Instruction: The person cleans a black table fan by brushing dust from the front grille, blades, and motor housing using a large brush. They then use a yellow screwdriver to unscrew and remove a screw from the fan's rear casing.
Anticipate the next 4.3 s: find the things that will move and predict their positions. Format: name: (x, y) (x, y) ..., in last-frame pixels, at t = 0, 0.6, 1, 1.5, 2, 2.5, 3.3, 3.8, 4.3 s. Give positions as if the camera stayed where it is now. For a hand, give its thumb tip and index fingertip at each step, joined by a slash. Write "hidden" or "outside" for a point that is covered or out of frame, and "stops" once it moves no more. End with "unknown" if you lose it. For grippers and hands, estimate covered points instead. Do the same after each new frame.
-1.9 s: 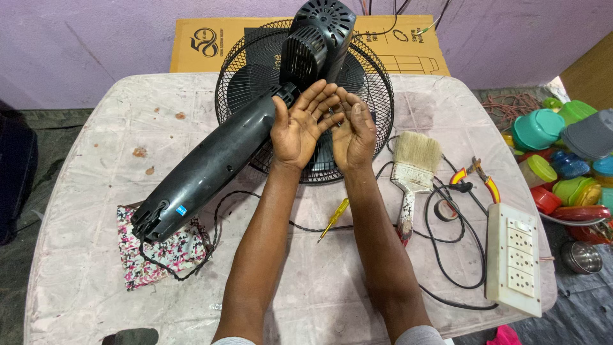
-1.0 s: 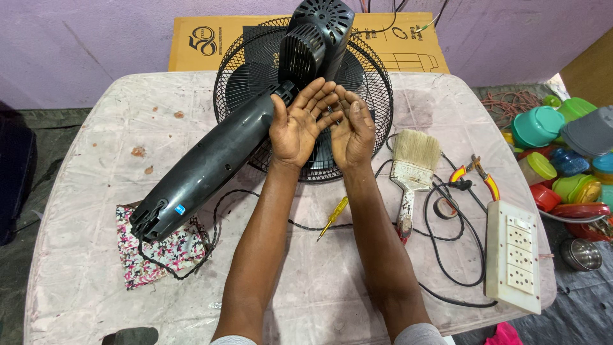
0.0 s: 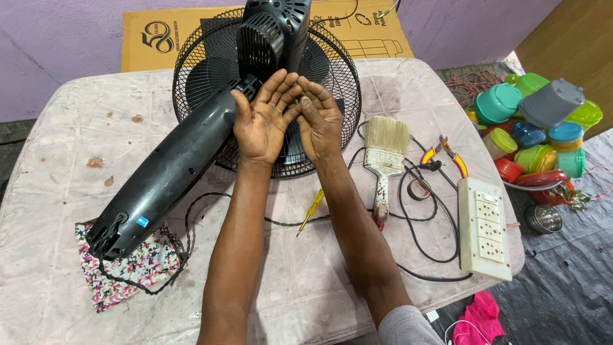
large paintbrush with red-tipped handle: (383, 167) (383, 167) (383, 167) (380, 167) (391, 156) (405, 128) (396, 146) (349, 187) (399, 154)
left hand: (230, 94)/(284, 71) (227, 90)/(280, 71) (225, 89)/(279, 71) (221, 90)/(277, 71) (220, 89)/(276, 72) (224, 89)/(277, 74) (227, 89)/(280, 74) (227, 88)/(278, 75) (294, 91)/(290, 85)
right hand: (305, 101)/(310, 83) (308, 101)/(313, 85) (372, 129)/(373, 121) (391, 199)/(372, 185) (392, 178)/(389, 163) (422, 129)/(418, 112) (376, 151)/(380, 144) (336, 196)/(333, 187) (393, 150)/(409, 140)

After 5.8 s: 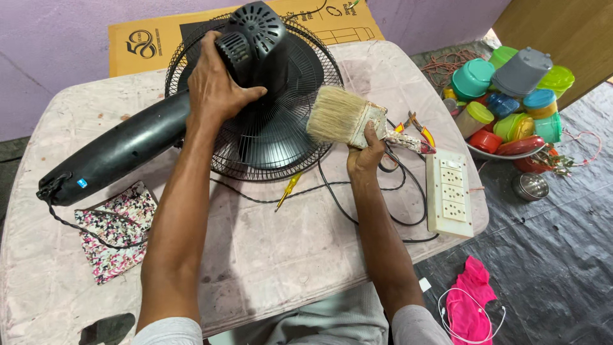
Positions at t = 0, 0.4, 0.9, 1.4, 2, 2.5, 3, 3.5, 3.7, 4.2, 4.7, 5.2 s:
black table fan: (244, 98) (239, 102) (244, 95) (244, 95) (244, 95) (242, 103) (242, 100) (236, 110) (235, 108) (236, 109) (239, 104) (238, 100)
large paintbrush with red-tipped handle: (372, 126) (379, 120) (376, 119) (413, 118) (414, 114) (374, 94) (292, 130) (304, 74) (291, 125) (323, 77) (344, 87) (290, 136)
yellow screwdriver: (288, 190) (288, 190) (288, 190) (322, 177) (359, 171) stops
left hand: (261, 92)/(215, 34) (259, 91)/(207, 35) (292, 150)/(285, 155) (313, 189)/(313, 183) (343, 148)/(333, 129) (260, 91)/(199, 25) (244, 95)/(208, 24) (247, 103)/(218, 33) (246, 102)/(217, 33) (247, 104)/(218, 34) (230, 96)/(210, 25) (219, 74)/(209, 25)
right hand: (371, 124)/(371, 111) (377, 119)/(381, 106) (378, 117)/(373, 109) (420, 118)/(419, 108) (416, 114)/(414, 102) (356, 100)/(382, 63) (287, 133)/(286, 122) (288, 73)/(293, 61) (278, 132)/(280, 125) (315, 85)/(313, 74) (331, 85)/(340, 84) (280, 143)/(281, 134)

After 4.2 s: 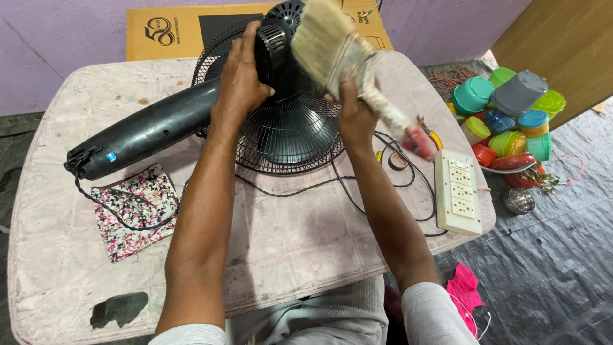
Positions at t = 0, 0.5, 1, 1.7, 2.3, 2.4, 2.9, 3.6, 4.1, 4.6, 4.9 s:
black table fan: (263, 96) (268, 91) (269, 86) (272, 87) (268, 83) (264, 83) (259, 85) (273, 82) (274, 85) (284, 87) (284, 90)
large paintbrush with red-tipped handle: (354, 71) (365, 85) (313, 126) (358, 119) (325, 121) (317, 106) (302, 103) (370, 111) (357, 85) (364, 94) (354, 107)
left hand: (271, 93)/(254, 22) (258, 82)/(249, 12) (253, 59)/(247, 11) (251, 70)/(243, 22) (229, 98)/(233, 76) (230, 98)/(235, 69) (231, 102)/(233, 74) (323, 58)/outside (319, 45)/outside (294, 72)/(301, 6) (317, 70)/(309, 18)
right hand: (347, 77)/(345, 68) (354, 82)/(360, 81) (304, 132)/(304, 124) (353, 118)/(371, 94) (318, 121)/(329, 92) (309, 104)/(325, 73) (294, 111)/(304, 80) (380, 103)/(378, 88) (352, 71)/(358, 72) (357, 80)/(359, 75) (361, 90)/(347, 98)

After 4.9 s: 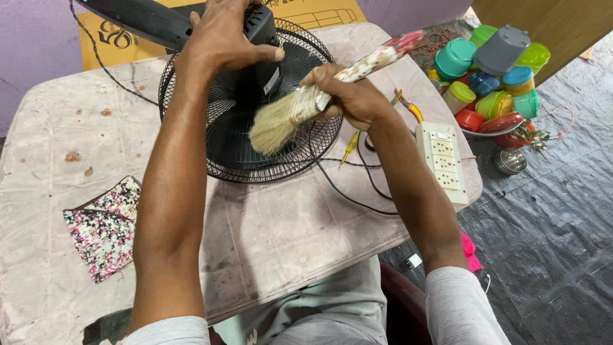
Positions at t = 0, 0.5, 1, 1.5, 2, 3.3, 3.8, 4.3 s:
large paintbrush with red-tipped handle: (318, 96) (308, 96) (342, 44) (337, 43) (333, 88) (380, 44) (396, 80) (387, 107)
left hand: (274, 61)/(257, 5) (267, 55)/(256, 5) (270, 53)/(254, 5) outside (237, 2)/(255, 5) (272, 43)/outside unknown
right hand: (321, 77)/(309, 87) (298, 81)/(298, 89) (320, 38)/(340, 33) (361, 29)/(345, 29) (332, 62)/(327, 74) (361, 56)/(384, 47) (377, 74)/(390, 72) (367, 99)/(384, 99)

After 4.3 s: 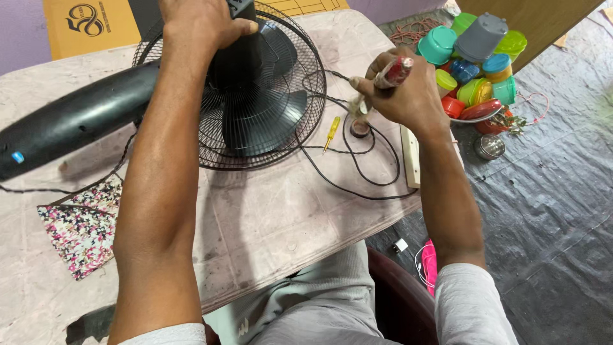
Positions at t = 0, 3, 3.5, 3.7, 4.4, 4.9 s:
large paintbrush with red-tipped handle: (375, 88) (293, 70) (312, 71) (265, 90) (272, 63) (259, 51)
right hand: (356, 80)/(372, 80) (274, 59)/(284, 57) (304, 52)/(306, 59) (250, 77)/(264, 80) (251, 47)/(267, 66) (232, 40)/(265, 42)

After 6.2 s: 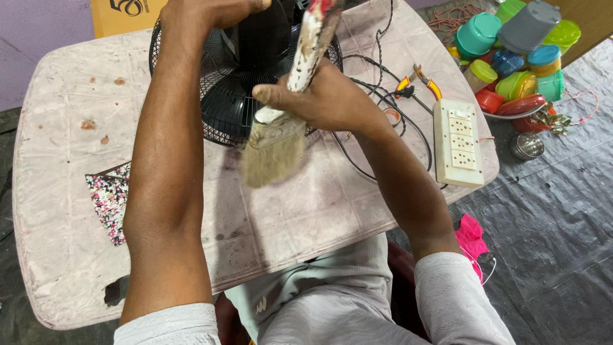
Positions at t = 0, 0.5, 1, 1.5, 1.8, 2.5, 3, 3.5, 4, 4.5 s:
black table fan: (257, 56) (258, 53) (259, 53) (265, 50) (260, 48) hidden hidden (257, 50) (254, 41) (254, 41)
large paintbrush with red-tipped handle: (285, 105) (281, 173) (301, 161) (222, 73) (248, 93) (311, 182) (388, 122) (411, 185) (465, 201) (477, 199)
yellow screwdriver: (351, 133) (351, 133) (351, 133) (351, 133) (351, 133) (351, 133) (351, 133) (351, 133) (373, 114) (398, 141)
left hand: (265, 5)/(244, 2) (266, 4)/(244, 5) (267, 6)/(244, 3) (264, 1)/outside outside unknown
right hand: (262, 96)/(283, 105) (272, 183)/(273, 176) (284, 172)/(293, 155) (215, 94)/(220, 71) (224, 85)/(240, 90) (300, 184)/(301, 173) (394, 120)/(388, 111) (415, 187)/(419, 179) (485, 206)/(472, 194) (500, 202)/(486, 190)

